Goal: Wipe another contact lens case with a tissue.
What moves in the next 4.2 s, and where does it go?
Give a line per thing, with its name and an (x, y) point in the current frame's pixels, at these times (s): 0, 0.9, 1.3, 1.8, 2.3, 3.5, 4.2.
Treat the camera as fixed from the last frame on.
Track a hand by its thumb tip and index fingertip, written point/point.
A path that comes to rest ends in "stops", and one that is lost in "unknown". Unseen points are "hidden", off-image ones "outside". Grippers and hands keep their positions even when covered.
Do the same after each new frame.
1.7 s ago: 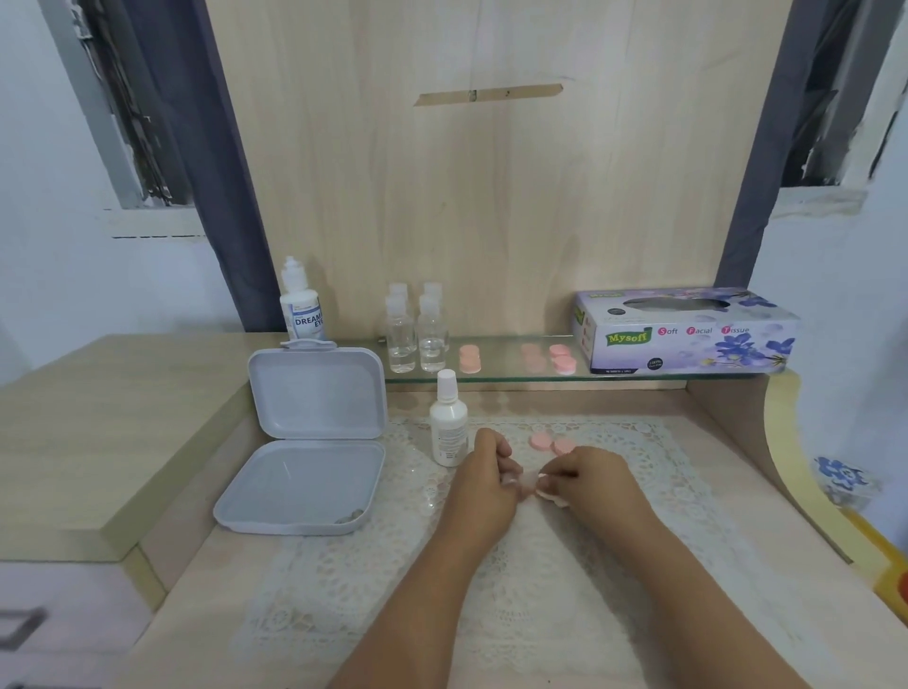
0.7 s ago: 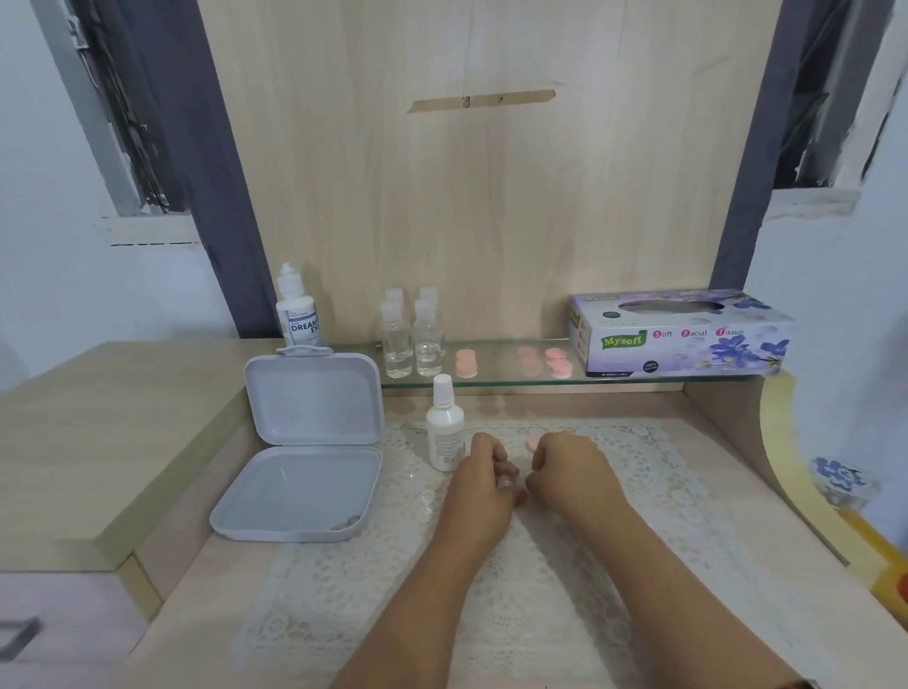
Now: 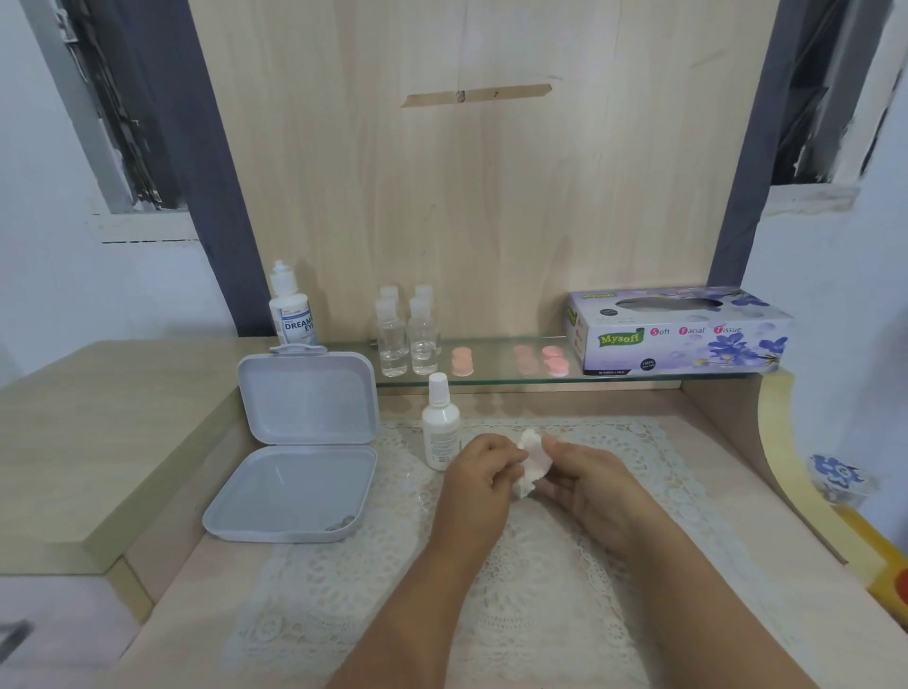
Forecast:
crumpled white tissue: (532, 462) (527, 470) (522, 456) (508, 453) (505, 441) (520, 453) (511, 469)
clear contact lens case: hidden hidden (509, 450) (531, 449) (533, 449) (538, 451) (528, 469)
left hand: (513, 462)/(528, 449) (508, 461)/(519, 447) (517, 451)/(512, 421) (508, 443)/(499, 425) (511, 451)/(502, 429) (506, 457)/(521, 438) (516, 470)/(516, 464)
right hand: (541, 443)/(523, 449) (531, 462)/(529, 450) (537, 449)/(527, 431) (523, 457)/(521, 427) (527, 456)/(523, 428) (534, 456)/(536, 434) (528, 468)/(527, 450)

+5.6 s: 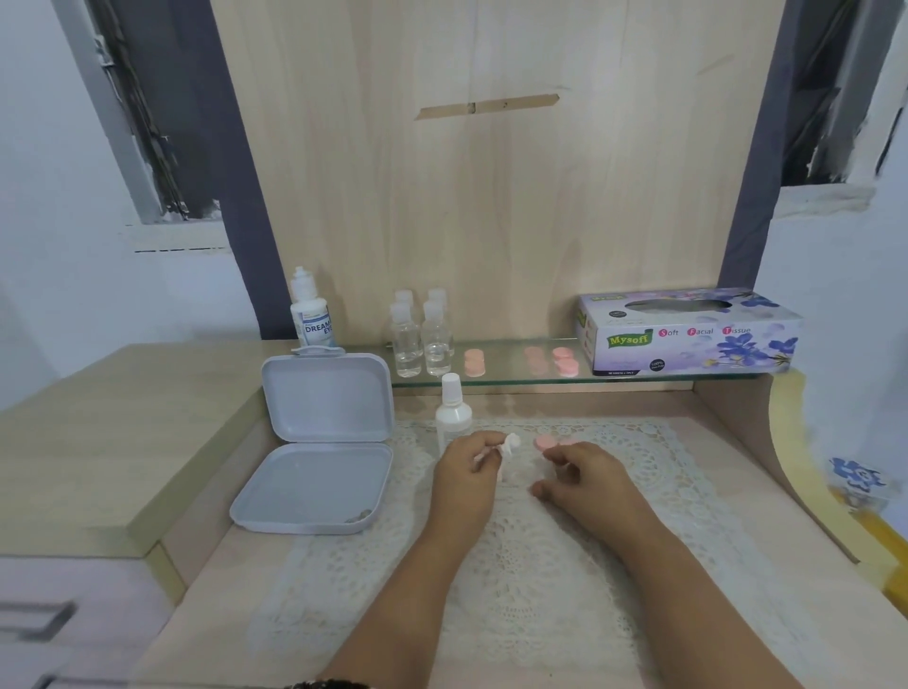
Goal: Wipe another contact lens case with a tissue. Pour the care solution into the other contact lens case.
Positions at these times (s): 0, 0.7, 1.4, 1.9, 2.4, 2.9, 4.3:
crumpled white tissue: (508, 449) (303, 543) outside outside hidden hidden hidden
white care solution bottle: (454, 425) (454, 425) (454, 425) (454, 425) (454, 425) (454, 425) (484, 433)
small white bottle cap: (451, 386) (451, 386) (451, 386) (451, 386) (451, 386) (451, 386) (523, 409)
left hand: (498, 449)/(514, 438) (294, 548)/(305, 535) outside outside outside (269, 543)/(279, 546) (493, 457)/(493, 407)
right hand: (534, 481)/(544, 451) (315, 512)/(301, 500) outside outside outside (287, 532)/(266, 535) (531, 418)/(522, 397)

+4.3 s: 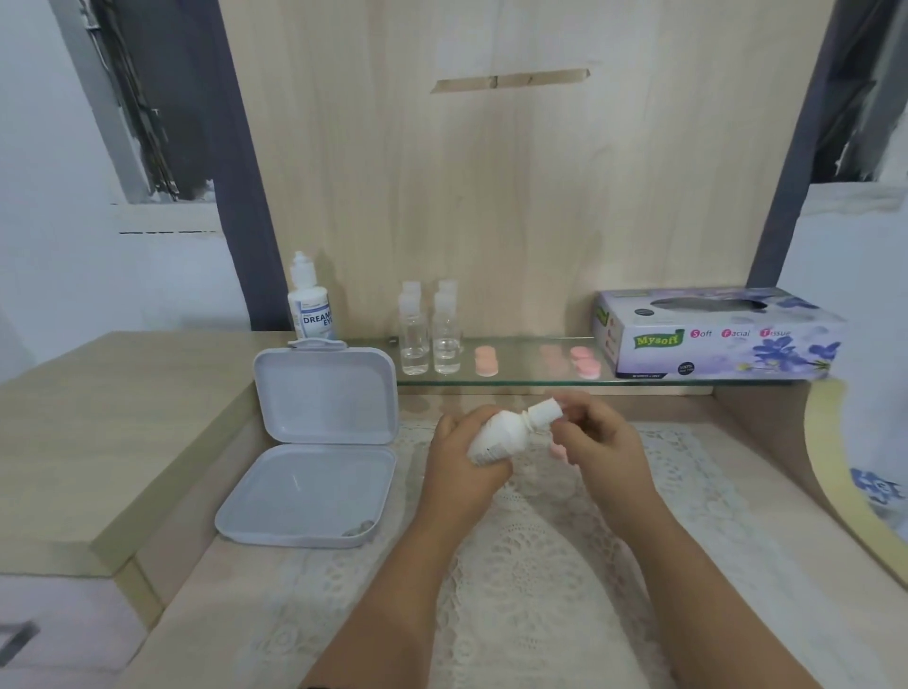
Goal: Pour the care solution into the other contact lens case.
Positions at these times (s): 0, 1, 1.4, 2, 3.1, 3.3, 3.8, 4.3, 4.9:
clear contact lens case: hidden hidden (550, 468) (562, 439) (551, 436) stops
white care solution bottle: (498, 438) (465, 419) (464, 412) (478, 418) (467, 419) (464, 417) (471, 399) (455, 397) (455, 410)
small white bottle cap: (543, 413) (534, 444) (530, 456) stops
left hand: (508, 464)/(511, 410) (489, 442)/(468, 395) (494, 431)/(461, 399) (500, 443)/(480, 391) (454, 440)/(468, 393) (455, 438)/(464, 388) (484, 404)/(472, 385) (457, 414)/(451, 406) (449, 396)/(454, 400)
right hand: (551, 422)/(543, 400) (533, 455)/(518, 447) (539, 481)/(549, 457) (543, 452)/(550, 434) (538, 448)/(544, 431) (538, 447)/(543, 431) (546, 439)/(552, 425) stops

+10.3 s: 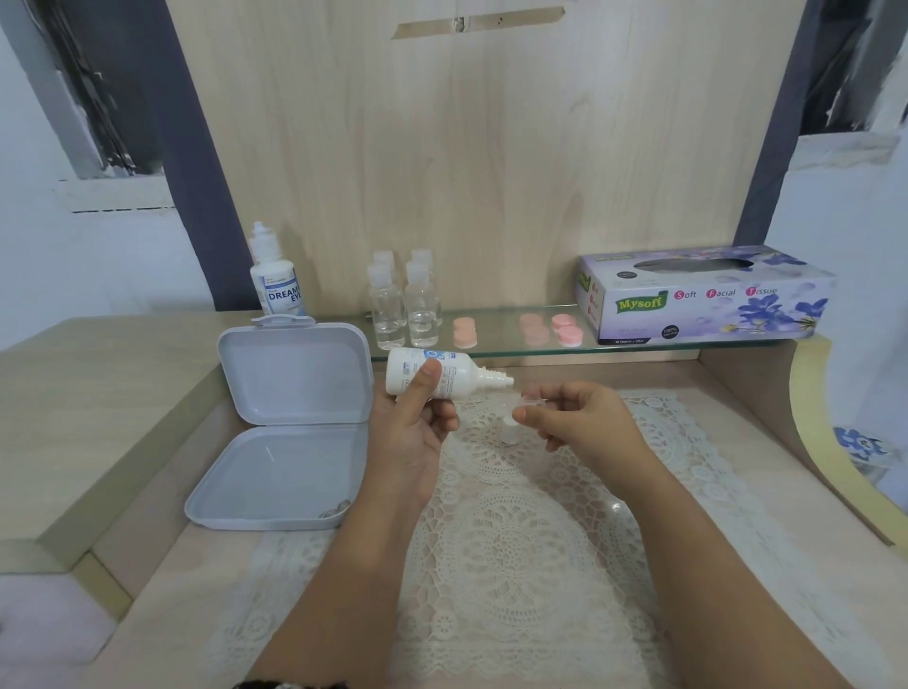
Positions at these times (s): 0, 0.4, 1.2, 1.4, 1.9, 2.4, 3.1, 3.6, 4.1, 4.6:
left hand: (439, 362)/(432, 360) (456, 369)/(446, 361) (460, 372)/(449, 362) (459, 371)/(448, 360) (455, 369)/(444, 362) stops

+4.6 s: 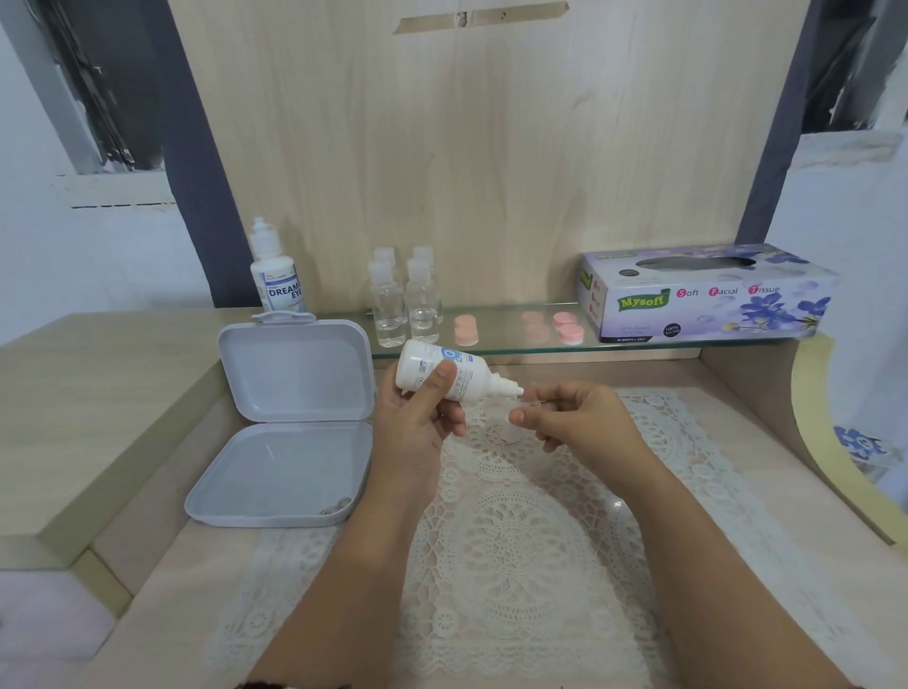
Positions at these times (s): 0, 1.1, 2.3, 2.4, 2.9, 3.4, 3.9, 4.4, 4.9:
clear contact lens case: (521, 403) (540, 440) hidden hidden hidden hidden hidden (547, 459) (547, 459)
white care solution bottle: (447, 372) (426, 374) (437, 390) (439, 390) (450, 397) (453, 394) (456, 394) (473, 392) (451, 398)
small white bottle cap: (511, 430) (511, 430) (531, 389) (536, 368) (525, 375) (514, 381) (516, 382) (532, 372) (449, 344)
left hand: (452, 364)/(444, 358) (416, 359)/(428, 362) (429, 373)/(441, 383) (431, 373)/(442, 382) (446, 377)/(454, 383) (451, 376)/(458, 381) (454, 374)/(459, 380) (482, 391)/(467, 381) (481, 399)/(452, 378)
right hand: (507, 418)/(517, 401) (537, 445)/(543, 432) (533, 388)/(520, 368) (544, 375)/(543, 352) (537, 387)/(529, 358) (549, 359)/(529, 398) (527, 374)/(518, 380) (547, 362)/(539, 380) (584, 378)/(562, 383)

